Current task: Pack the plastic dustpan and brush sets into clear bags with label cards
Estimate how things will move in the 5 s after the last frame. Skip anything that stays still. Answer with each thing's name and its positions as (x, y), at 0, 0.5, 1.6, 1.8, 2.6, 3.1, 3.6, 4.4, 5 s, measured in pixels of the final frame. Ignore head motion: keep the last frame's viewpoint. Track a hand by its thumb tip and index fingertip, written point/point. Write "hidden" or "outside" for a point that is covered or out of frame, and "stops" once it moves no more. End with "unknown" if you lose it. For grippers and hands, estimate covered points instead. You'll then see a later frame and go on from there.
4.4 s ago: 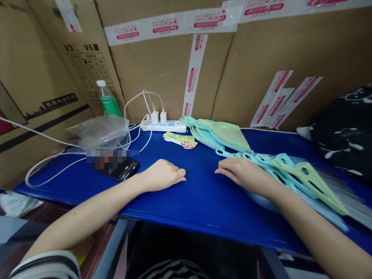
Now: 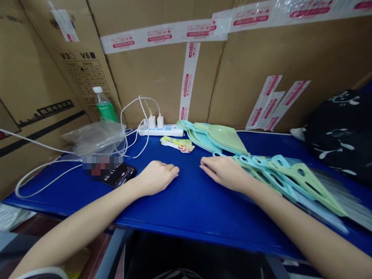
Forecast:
light green plastic dustpan: (223, 137) (223, 137) (223, 137) (223, 137) (223, 137) (223, 137) (230, 136) (205, 147) (202, 185)
light green brush with gray bristles: (322, 188) (322, 188) (322, 188) (322, 188) (322, 188) (322, 188) (338, 186) (275, 157) (235, 162)
left hand: (175, 176)/(169, 178) (170, 173)/(166, 180) (176, 177)/(167, 179) (176, 177)/(166, 180) (175, 169)/(177, 168) (211, 146)/(213, 143) (217, 139)/(215, 143) (193, 158)/(192, 160) (188, 196)/(190, 197)
right hand: (201, 166)/(203, 171) (201, 166)/(210, 174) (202, 170)/(215, 178) (201, 170)/(211, 178) (223, 163)/(226, 153) (268, 168)/(261, 156) (287, 166)/(280, 165) (225, 156)/(219, 156) (198, 167)/(191, 165)

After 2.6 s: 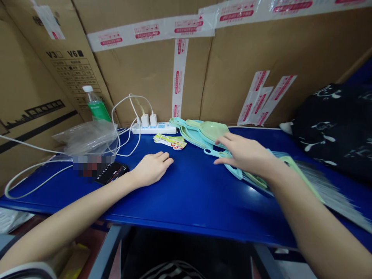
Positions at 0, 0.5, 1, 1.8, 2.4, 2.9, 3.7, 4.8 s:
light green plastic dustpan: (212, 129) (212, 129) (219, 132) (194, 144) (190, 180) (189, 187) stops
light green brush with gray bristles: (306, 177) (306, 177) (311, 176) (254, 151) (218, 157) (196, 163) (180, 183) (181, 177)
left hand: (166, 166)/(168, 165) (201, 143)/(203, 140) (208, 136)/(206, 139) (183, 155)/(182, 157) (177, 191)/(179, 192) (158, 157)/(156, 164) (159, 159)/(163, 167) (164, 165)/(167, 169)
right hand: (212, 159)/(215, 149) (254, 162)/(249, 151) (271, 160)/(265, 158) (213, 152)/(208, 152) (188, 164)/(181, 162) (172, 170)/(165, 168) (178, 178)/(167, 171) (176, 189)/(163, 168)

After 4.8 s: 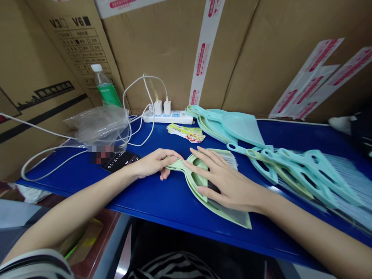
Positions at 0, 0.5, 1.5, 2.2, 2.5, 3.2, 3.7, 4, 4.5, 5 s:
light green brush with gray bristles: (209, 178) (209, 180) (204, 182) (201, 183) stops
colorful label card: (191, 133) (191, 133) (191, 133) (191, 133) (189, 135) (231, 172) (220, 188) stops
left hand: (182, 160)/(184, 163) (183, 160)/(184, 164) (173, 163)/(177, 166) (162, 168)/(172, 169) (161, 168)/(172, 169) (165, 167)/(172, 170) stops
right hand: (195, 188)/(180, 162) (195, 189)/(180, 163) (198, 181)/(186, 162) (199, 135)/(197, 142) (194, 135)/(196, 142) (221, 170)/(233, 180) (221, 194)/(208, 165) (217, 204)/(205, 162) (221, 167)/(211, 148) (220, 151)/(209, 155)

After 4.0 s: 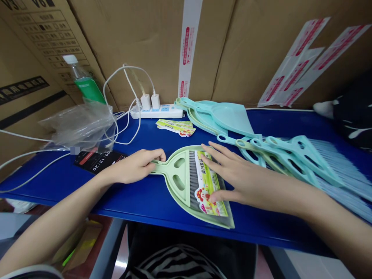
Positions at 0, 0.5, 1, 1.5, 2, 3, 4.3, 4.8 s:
light green plastic dustpan: (193, 182) (193, 183) (193, 183) (193, 184) (193, 184) (193, 184) (213, 176) (216, 166)
light green brush with gray bristles: (190, 179) (190, 179) (190, 179) (190, 180) (190, 180) (190, 180) (211, 172) (214, 163)
colorful label card: (210, 184) (210, 185) (210, 185) (210, 185) (210, 185) (210, 185) (237, 180) (238, 171)
clear plastic bag: hidden hidden hidden hidden (78, 126) (72, 128) (142, 141) (153, 159)
left hand: (153, 166)/(161, 167) (153, 166)/(161, 167) (153, 167)/(161, 168) (161, 151)/(162, 161) (155, 147)/(161, 149) (99, 127)/(105, 130) (154, 162)/(157, 174) (161, 193)/(167, 184)
right hand: (207, 199)/(195, 156) (210, 161)/(200, 142) (209, 144)/(198, 149) (210, 141)/(198, 144) (208, 145)/(199, 148) (204, 147)/(200, 154) (222, 135)/(220, 146) (229, 132)/(230, 142)

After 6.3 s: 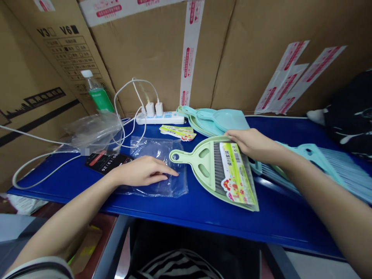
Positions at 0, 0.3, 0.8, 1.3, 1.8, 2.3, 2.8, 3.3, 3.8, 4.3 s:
light green plastic dustpan: (216, 169) (212, 173) (217, 173) (212, 178) (206, 177) (205, 176) (205, 172) (206, 171) (200, 172) (198, 172)
light green brush with gray bristles: (214, 166) (211, 169) (215, 170) (209, 174) (203, 173) (202, 171) (203, 167) (203, 167) (198, 167) (196, 167)
colorful label card: (234, 174) (231, 179) (237, 180) (230, 184) (223, 184) (222, 183) (221, 178) (220, 177) (214, 179) (212, 179)
left hand: (168, 178)/(179, 178) (168, 179)/(175, 182) (165, 173)/(166, 180) (167, 174)/(170, 181) (170, 171)/(174, 175) (170, 169)/(175, 174) (170, 170)/(175, 177) (173, 214)/(182, 196) (172, 199)/(186, 207) (173, 197)/(180, 213)
right hand: (226, 138)/(229, 147) (221, 141)/(224, 150) (225, 142)/(225, 151) (220, 143)/(222, 154) (219, 142)/(218, 152) (219, 141)/(217, 151) (221, 140)/(220, 150) (221, 139)/(222, 149) (218, 142)/(216, 152) (217, 142)/(215, 151)

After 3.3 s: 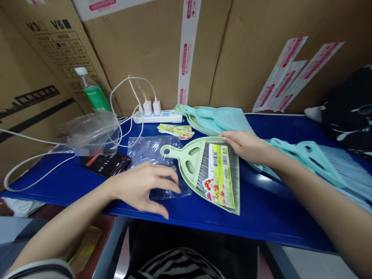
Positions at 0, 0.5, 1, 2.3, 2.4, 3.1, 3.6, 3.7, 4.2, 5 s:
light green plastic dustpan: (204, 170) (199, 171) (196, 171) (196, 180) (196, 176) (195, 178) (193, 180) (193, 180) (187, 169) (184, 169)
light green brush with gray bristles: (201, 166) (197, 166) (194, 166) (193, 174) (193, 171) (191, 173) (190, 175) (191, 175) (184, 166) (182, 165)
colorful label card: (219, 176) (213, 178) (210, 178) (210, 187) (209, 183) (208, 185) (207, 187) (208, 187) (201, 175) (197, 174)
clear plastic bag: (158, 165) (157, 166) (158, 168) (163, 175) (164, 175) (164, 175) (165, 175) (165, 175) (170, 172) (173, 170)
left hand: (171, 215)/(180, 195) (170, 199)/(184, 206) (171, 197)/(179, 213) (144, 150)/(149, 149) (146, 151)/(149, 149) (150, 152)/(149, 149) (154, 155)/(149, 148) (155, 155)/(150, 149) (149, 151)/(150, 149) (146, 150)/(148, 149)
right hand: (220, 138)/(220, 148) (217, 141)/(215, 150) (215, 141)/(213, 150) (211, 145)/(210, 155) (213, 144)/(211, 153) (210, 146)/(209, 152) (207, 149)/(206, 153) (206, 149)/(206, 152) (207, 144)/(203, 140) (207, 153)/(201, 140)

